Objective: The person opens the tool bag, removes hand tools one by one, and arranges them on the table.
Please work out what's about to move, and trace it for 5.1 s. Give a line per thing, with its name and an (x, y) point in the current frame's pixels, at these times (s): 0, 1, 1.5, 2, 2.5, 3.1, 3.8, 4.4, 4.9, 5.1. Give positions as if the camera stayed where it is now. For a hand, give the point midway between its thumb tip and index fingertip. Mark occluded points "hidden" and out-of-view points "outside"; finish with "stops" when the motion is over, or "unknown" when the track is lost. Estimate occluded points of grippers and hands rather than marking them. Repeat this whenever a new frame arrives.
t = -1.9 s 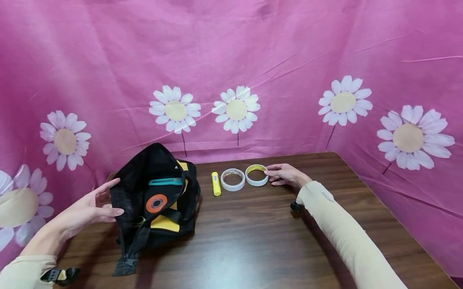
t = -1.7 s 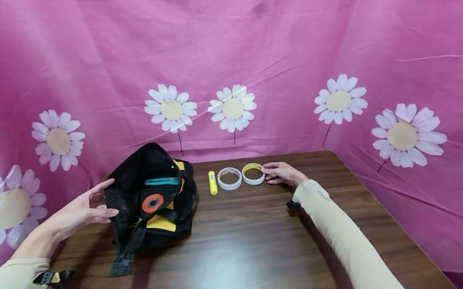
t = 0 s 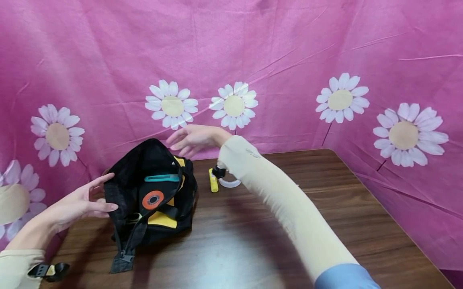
teal utility knife: (162, 178) (162, 178) (162, 178) (155, 181) (152, 192) (152, 193) (150, 171) (194, 142) (231, 132) (246, 132)
right hand: (172, 146) (142, 173) (154, 175) (161, 188) (157, 196) (154, 193) (149, 172) (191, 141) (232, 131) (248, 132)

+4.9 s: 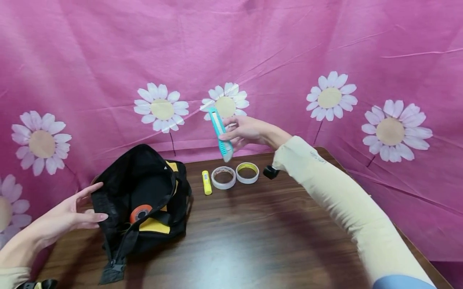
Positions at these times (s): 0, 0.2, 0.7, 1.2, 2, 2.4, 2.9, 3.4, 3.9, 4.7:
teal utility knife: (221, 134) (236, 133) (265, 149) (270, 164) (269, 174) stops
right hand: (223, 133) (239, 133) (270, 148) (276, 162) (275, 171) (275, 171) (276, 168) (251, 143) (194, 134) (126, 179)

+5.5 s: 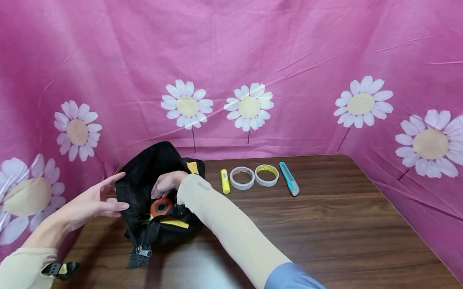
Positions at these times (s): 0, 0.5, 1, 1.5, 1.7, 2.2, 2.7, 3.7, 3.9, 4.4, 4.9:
orange tape roll: (161, 207) (161, 207) (160, 207) (159, 207) (159, 207) (161, 188) (207, 173) (303, 159) (308, 167) (309, 178) (308, 179)
right hand: (152, 201) (161, 205) (158, 211) (157, 212) (158, 211) (158, 188) (203, 171) (311, 154) (317, 162) (320, 176) (318, 176)

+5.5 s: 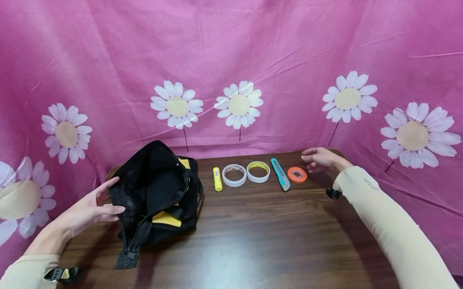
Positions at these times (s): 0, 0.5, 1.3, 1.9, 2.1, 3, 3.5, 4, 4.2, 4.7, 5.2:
light green scissors: hidden hidden hidden hidden hidden (145, 220) (150, 214) (153, 206) (153, 203) (149, 190) (150, 175)
right hand: (307, 157) (247, 132) (151, 169) (143, 203) (147, 211) (155, 222) (160, 214) (160, 209) (159, 207) (151, 192) (150, 175)

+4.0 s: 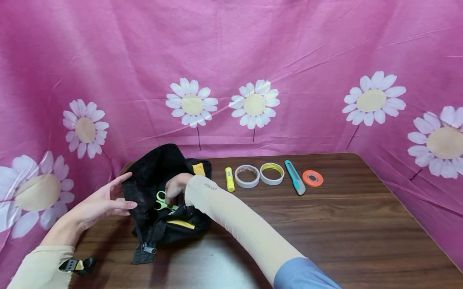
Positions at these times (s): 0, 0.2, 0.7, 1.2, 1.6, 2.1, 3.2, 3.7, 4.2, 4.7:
light green scissors: (166, 204) (166, 201) (163, 188) (165, 174) (206, 155) (286, 155) (329, 173) stops
right hand: (172, 207) (172, 206) (164, 190) (164, 173) (208, 156) (289, 154) (337, 173) (338, 174) (336, 170) (312, 152)

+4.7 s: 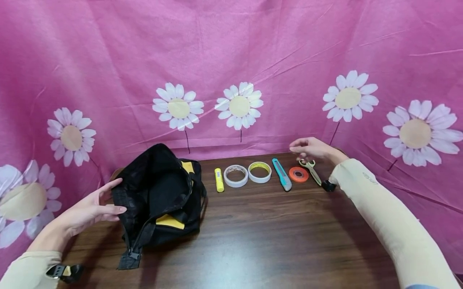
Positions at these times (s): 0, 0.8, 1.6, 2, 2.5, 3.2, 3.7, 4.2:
black and white stapler: hidden hidden hidden hidden hidden (157, 204) (159, 197) (156, 194)
right hand: (296, 149) (211, 153) (140, 209) (158, 213) (173, 211) (167, 203) (159, 196) (153, 190)

